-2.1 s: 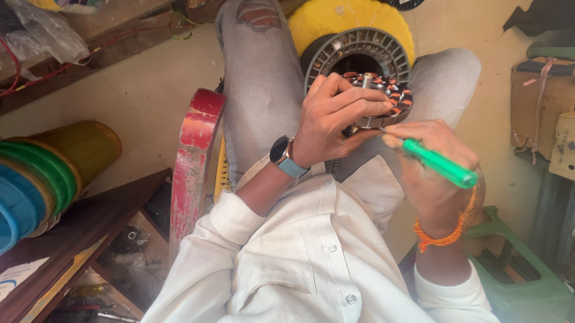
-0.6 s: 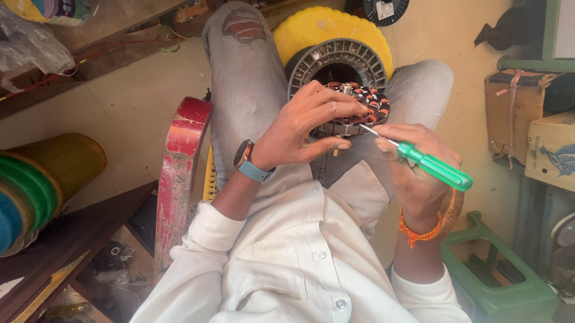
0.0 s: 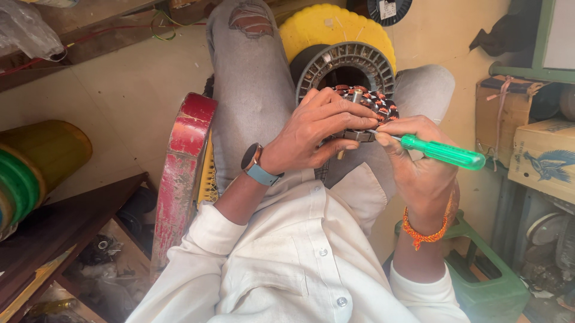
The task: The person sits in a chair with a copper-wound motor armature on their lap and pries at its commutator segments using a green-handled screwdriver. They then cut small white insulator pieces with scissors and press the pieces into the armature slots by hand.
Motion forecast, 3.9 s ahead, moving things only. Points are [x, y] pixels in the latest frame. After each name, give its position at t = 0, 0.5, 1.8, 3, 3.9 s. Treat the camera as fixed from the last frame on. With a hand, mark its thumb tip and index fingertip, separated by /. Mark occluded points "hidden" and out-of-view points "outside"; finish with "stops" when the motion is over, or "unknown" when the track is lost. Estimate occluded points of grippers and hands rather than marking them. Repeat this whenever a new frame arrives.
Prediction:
green-handled screwdriver: [422, 146] [429, 123] [398, 179] [394, 185] [425, 174]
left hand: [357, 150]/[371, 124] [356, 148]/[369, 124] [366, 148]/[375, 122] [364, 144]/[372, 121] [341, 126]/[361, 107]
right hand: [377, 133]/[387, 128] [392, 127]/[392, 124] [365, 152]/[377, 150] [367, 154]/[382, 153] [388, 159]/[395, 149]

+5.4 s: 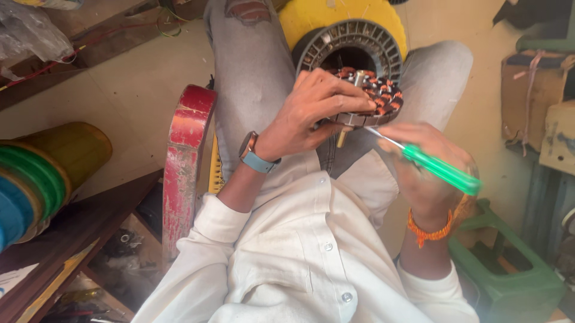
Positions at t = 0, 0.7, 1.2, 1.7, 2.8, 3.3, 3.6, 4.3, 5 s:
green-handled screwdriver: [422, 158] [418, 146] [430, 147] [434, 125] [407, 152] [416, 139] [421, 140] [436, 124] [422, 116]
left hand: [351, 127]/[372, 104] [354, 137]/[371, 111] [359, 138]/[375, 112] [358, 134]/[374, 106] [347, 140]/[368, 93] [348, 138]/[366, 114] [350, 141]/[370, 115] [355, 111]/[364, 76] [369, 104]/[390, 70]
right hand: [380, 138]/[392, 134] [374, 127]/[387, 119] [383, 128]/[398, 121] [382, 112]/[393, 112] [367, 133]/[380, 121] [367, 124]/[378, 121] [373, 126]/[387, 118] [394, 108]/[401, 105] [379, 98]/[385, 99]

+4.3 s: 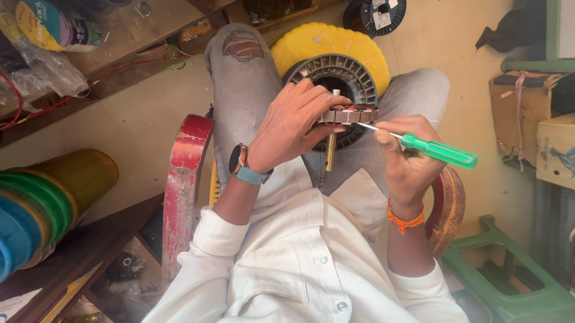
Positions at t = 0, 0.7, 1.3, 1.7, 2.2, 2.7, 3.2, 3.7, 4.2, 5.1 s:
green-handled screwdriver: [417, 144] [403, 136] [432, 130] [411, 125] [406, 132] [419, 132] [403, 152] [397, 142] [398, 140] [393, 143]
copper-wound motor armature: [338, 116] [342, 113] [338, 101] [340, 106] [341, 108] [337, 119] stops
left hand: [342, 133]/[348, 102] [353, 127]/[369, 96] [334, 112]/[342, 81] [345, 122]/[358, 85] [350, 124]/[358, 91] [342, 139]/[355, 111] [337, 128]/[347, 95] [341, 129]/[352, 96] stops
right hand: [377, 130]/[384, 126] [363, 121]/[369, 122] [398, 124]/[395, 118] [369, 118]/[374, 109] [365, 117]/[372, 115] [385, 129]/[382, 129] [372, 140]/[373, 133] [362, 130]/[365, 121] [365, 127]/[367, 119] [357, 130]/[361, 122]

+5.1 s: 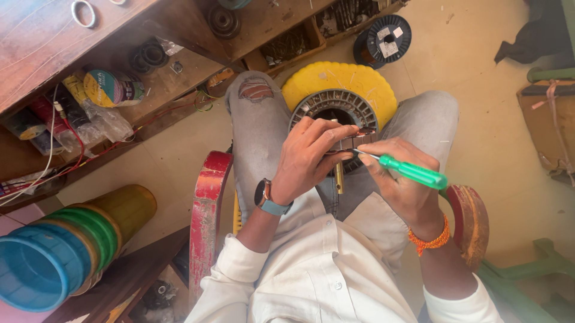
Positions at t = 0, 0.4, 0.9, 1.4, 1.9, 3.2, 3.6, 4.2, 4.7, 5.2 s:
green-handled screwdriver: [399, 166] [393, 178] [395, 192] [435, 186] [408, 184] [409, 187] [398, 198] [394, 200] [404, 162] [427, 172]
left hand: [350, 157]/[353, 127] [352, 158]/[355, 129] [354, 164]/[357, 139] [342, 181]/[343, 162] [338, 182]/[338, 139] [331, 172]/[351, 148] [346, 185]/[355, 150] [349, 183]/[348, 136] [351, 178]/[358, 149] [345, 148]/[343, 115]
right hand: [362, 155]/[366, 147] [360, 159]/[364, 152] [363, 172]/[367, 166] [397, 170]/[401, 159] [368, 173]/[372, 163] [368, 177]/[378, 168] [359, 175]/[370, 170] [360, 173]/[372, 171] [360, 158]/[373, 152] [390, 164]/[397, 157]

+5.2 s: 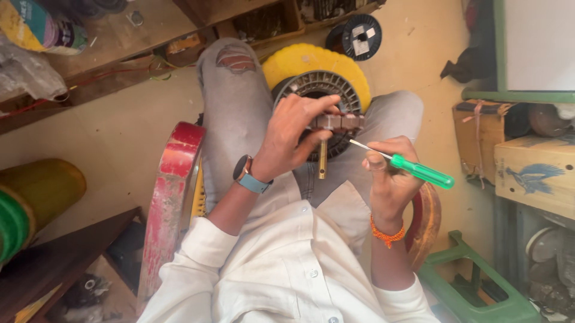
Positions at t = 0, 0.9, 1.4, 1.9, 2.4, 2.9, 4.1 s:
green-handled screwdriver: [402, 163] [394, 127] [387, 143] [409, 168] [392, 151] [390, 137] [383, 166]
left hand: [327, 134]/[332, 99] [336, 128]/[337, 102] [332, 136]/[334, 110] [324, 148]/[339, 126] [324, 158]/[339, 125] [325, 158]/[339, 133] [332, 158]/[346, 130]
right hand: [370, 153]/[374, 148] [354, 120]/[360, 122] [352, 131]/[353, 131] [370, 156]/[373, 151] [348, 144]/[354, 138] [348, 139]/[354, 138] [344, 152]/[348, 150]

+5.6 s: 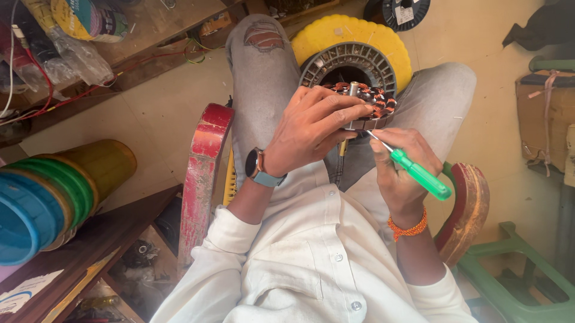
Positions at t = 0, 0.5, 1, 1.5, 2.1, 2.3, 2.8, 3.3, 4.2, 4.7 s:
green-handled screwdriver: [408, 164] [404, 161] [389, 169] outside outside outside outside hidden hidden hidden
copper-wound motor armature: [354, 108] [355, 106] [355, 104] [357, 100] [357, 100] [357, 100] [348, 105] [333, 105] [346, 94] [366, 90]
left hand: [353, 139]/[369, 108] [356, 134]/[368, 105] [356, 130]/[368, 103] [359, 209]/[371, 195] unknown
right hand: [372, 138]/[380, 134] [370, 134]/[379, 129] [364, 132]/[372, 128] [466, 24]/[453, 39] outside [440, 91]/[422, 96] [386, 125]/[379, 120] [397, 138]/[389, 135] [350, 149]/[375, 117] [372, 102]/[380, 88]

